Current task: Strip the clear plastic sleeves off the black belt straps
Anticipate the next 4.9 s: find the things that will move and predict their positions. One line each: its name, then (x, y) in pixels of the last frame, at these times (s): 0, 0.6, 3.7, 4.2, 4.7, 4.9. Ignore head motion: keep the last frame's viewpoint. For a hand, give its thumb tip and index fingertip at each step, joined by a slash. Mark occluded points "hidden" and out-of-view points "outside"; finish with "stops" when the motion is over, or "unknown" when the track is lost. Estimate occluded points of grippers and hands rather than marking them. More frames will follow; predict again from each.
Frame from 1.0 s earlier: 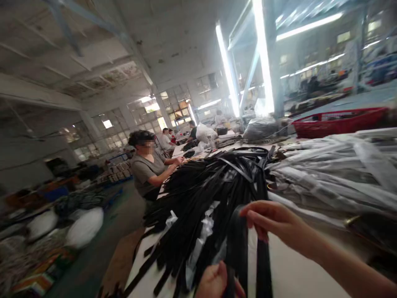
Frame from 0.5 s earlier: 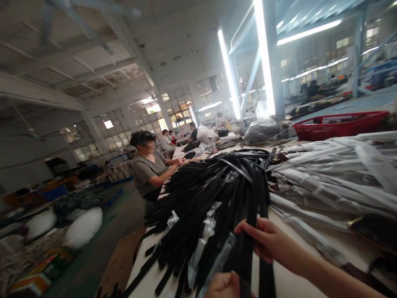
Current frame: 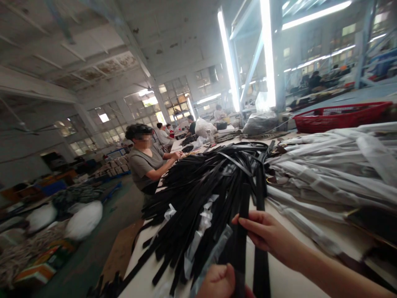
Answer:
black belt strap: (241, 247) (235, 273) hidden hidden hidden hidden
clear plastic sleeve: (239, 283) outside hidden hidden hidden hidden
black belt strap: hidden hidden hidden hidden (253, 242) (253, 221)
left hand: (232, 257)/outside (230, 250)/(247, 286) unknown
right hand: (237, 220)/(233, 226) (229, 243)/(234, 258) unknown

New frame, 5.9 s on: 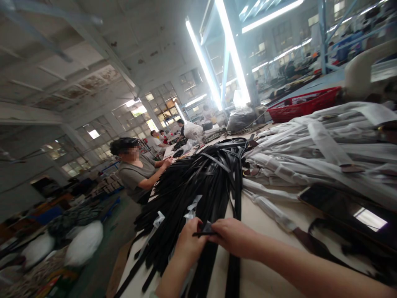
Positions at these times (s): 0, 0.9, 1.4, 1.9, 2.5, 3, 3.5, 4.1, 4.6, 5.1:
black belt strap: (208, 233) (212, 238) (201, 231) (203, 225) (214, 256) (213, 250) (218, 244) (215, 244) (216, 241) (220, 267)
clear plastic sleeve: (195, 257) (206, 265) (193, 273) (191, 270) (202, 279) (208, 268) (212, 257) (200, 279) (202, 264) (196, 274)
right hand: (211, 238)/(215, 240) (209, 248)/(215, 248) (209, 229)/(208, 231) (209, 230)/(209, 235) (207, 263)/(209, 259) (212, 253)/(213, 255) (217, 254)/(219, 252) (206, 257)/(211, 257) (206, 251)/(215, 256) (228, 292)/(214, 259)

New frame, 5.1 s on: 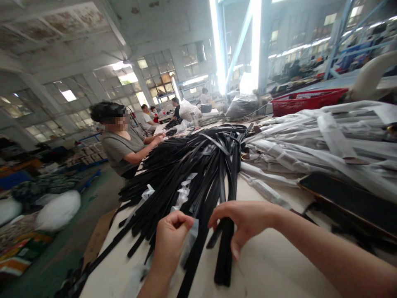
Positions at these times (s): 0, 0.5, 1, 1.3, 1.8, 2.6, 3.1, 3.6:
clear plastic sleeve: (189, 243) (193, 213) (201, 178) (204, 195) (177, 203) (205, 197) (203, 202) (200, 212)
left hand: (193, 219)/(191, 228) (182, 214)/(182, 199) outside/(126, 287) (148, 281)/(139, 254) (110, 235)/(119, 234) (197, 221)/(183, 205) (199, 217)/(195, 220) (206, 228)/(200, 237)
right hand: (230, 261)/(212, 231) (208, 200)/(212, 203) (248, 156)/(244, 158) (241, 162)/(239, 160) (230, 173)/(230, 172) (202, 237)/(204, 255) (198, 245)/(200, 240) (194, 251)/(208, 249)

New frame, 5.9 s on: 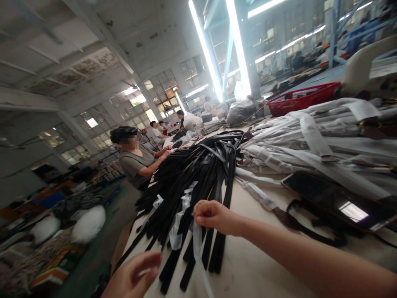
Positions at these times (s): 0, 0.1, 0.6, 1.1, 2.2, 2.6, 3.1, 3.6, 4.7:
black belt strap: hidden hidden hidden hidden (204, 197) (209, 203) (208, 226) (206, 210) (209, 211)
clear plastic sleeve: (198, 252) (201, 253) (192, 241) (194, 251) (188, 239) (190, 241) (192, 260) (196, 251) (195, 252)
left hand: (160, 258)/(158, 252) (184, 239)/(185, 236) (204, 222)/(197, 231) (203, 226)/(203, 227) (191, 221)/(189, 215) (195, 223)/(193, 218) (210, 233)/(209, 241) (206, 231)/(206, 243) (205, 226)/(209, 243)
right hand: (194, 222)/(199, 223) (194, 230)/(198, 231) (195, 222)/(196, 224) (203, 227)/(203, 227) (208, 198)/(212, 202) (210, 207)/(217, 209) (206, 223)/(205, 222) (205, 184)/(211, 197) (206, 189)/(212, 193)

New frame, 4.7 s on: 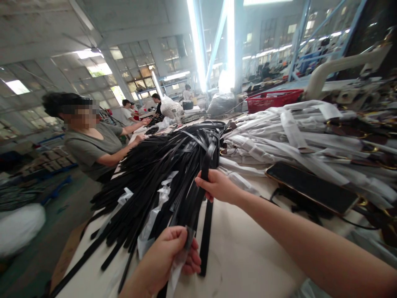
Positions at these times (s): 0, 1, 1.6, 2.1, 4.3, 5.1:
black belt strap: (196, 207) (190, 223) (189, 209) (198, 195) (195, 208) (190, 193)
clear plastic sleeve: (178, 263) (181, 276) (164, 284) (181, 234) (189, 238) (184, 221)
left hand: (192, 227)/(195, 247) (194, 229)/(197, 242) (191, 212)/(196, 226) (194, 220)/(193, 227) (156, 271)/(151, 254) (183, 210)/(188, 225)
right hand: (193, 180)/(199, 185) (183, 198)/(186, 207) (189, 191)/(189, 197) (201, 170)/(199, 178) (190, 207)/(207, 208) (183, 195)/(193, 203)

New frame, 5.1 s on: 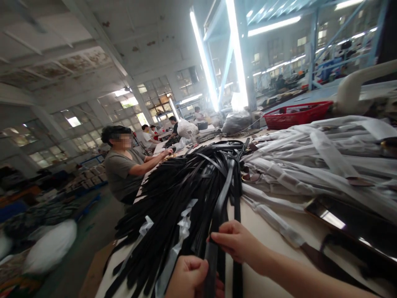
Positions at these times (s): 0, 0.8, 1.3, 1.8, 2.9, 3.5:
black belt strap: (215, 232) (217, 236) (218, 246) (216, 240) (212, 244) (213, 227)
clear plastic sleeve: (210, 269) (213, 280) (217, 294) (213, 282) (207, 293) (199, 287)
left hand: (210, 255)/(216, 274) (214, 256)/(220, 280) (216, 257)/(220, 272) (208, 255)/(213, 269) (210, 250)/(214, 268) (213, 259)/(217, 260)
right hand: (208, 235)/(220, 246) (215, 218)/(217, 229) (211, 239)/(213, 245) (210, 238)/(212, 246) (211, 226)/(225, 235) (229, 198)/(229, 205)

